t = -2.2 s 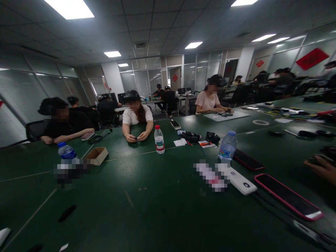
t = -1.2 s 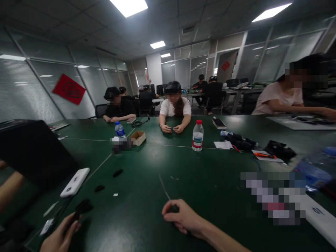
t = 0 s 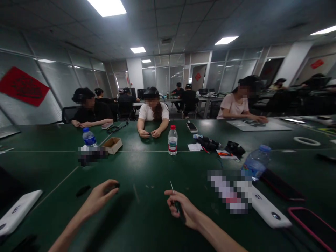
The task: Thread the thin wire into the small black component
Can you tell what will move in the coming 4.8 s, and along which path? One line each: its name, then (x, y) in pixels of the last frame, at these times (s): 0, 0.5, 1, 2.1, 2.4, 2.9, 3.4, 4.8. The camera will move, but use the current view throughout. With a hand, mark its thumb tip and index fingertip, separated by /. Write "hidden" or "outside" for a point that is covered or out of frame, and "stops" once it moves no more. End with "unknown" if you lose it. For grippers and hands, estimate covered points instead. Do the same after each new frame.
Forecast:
small black plastic component: (116, 185) (154, 174) (154, 175) (155, 176) (155, 176) (155, 177) (159, 182) (155, 178)
thin black-handled screwdriver: (176, 201) (171, 178) (167, 184) (168, 183) (168, 186) (168, 187) (172, 182) (167, 186)
left hand: (118, 189)/(120, 185) (154, 174)/(155, 171) (153, 174)/(154, 172) (154, 176)/(156, 173) (154, 176)/(156, 173) (155, 177)/(157, 174) (159, 183)/(161, 180) (154, 177)/(156, 174)
right hand: (171, 197)/(168, 193) (169, 179)/(165, 172) (167, 185)/(164, 182) (167, 184)/(165, 184) (167, 187)/(165, 186) (167, 186)/(165, 186) (170, 182)/(166, 180) (167, 186)/(165, 185)

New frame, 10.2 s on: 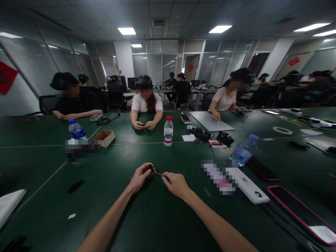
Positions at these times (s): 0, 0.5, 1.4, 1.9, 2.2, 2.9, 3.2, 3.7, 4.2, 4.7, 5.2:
thin black-handled screwdriver: (164, 176) (170, 169) (165, 175) stops
right hand: (163, 177)/(162, 177) (169, 169)/(168, 170) (165, 176)/(166, 176) (164, 177)/(163, 176) stops

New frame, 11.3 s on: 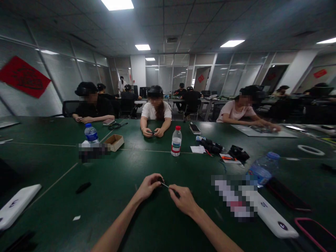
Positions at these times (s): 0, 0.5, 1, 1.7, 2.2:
left hand: (161, 182)/(163, 178) (157, 177)/(157, 172) (158, 178)/(159, 173) (160, 181)/(162, 177) (157, 177)/(158, 172)

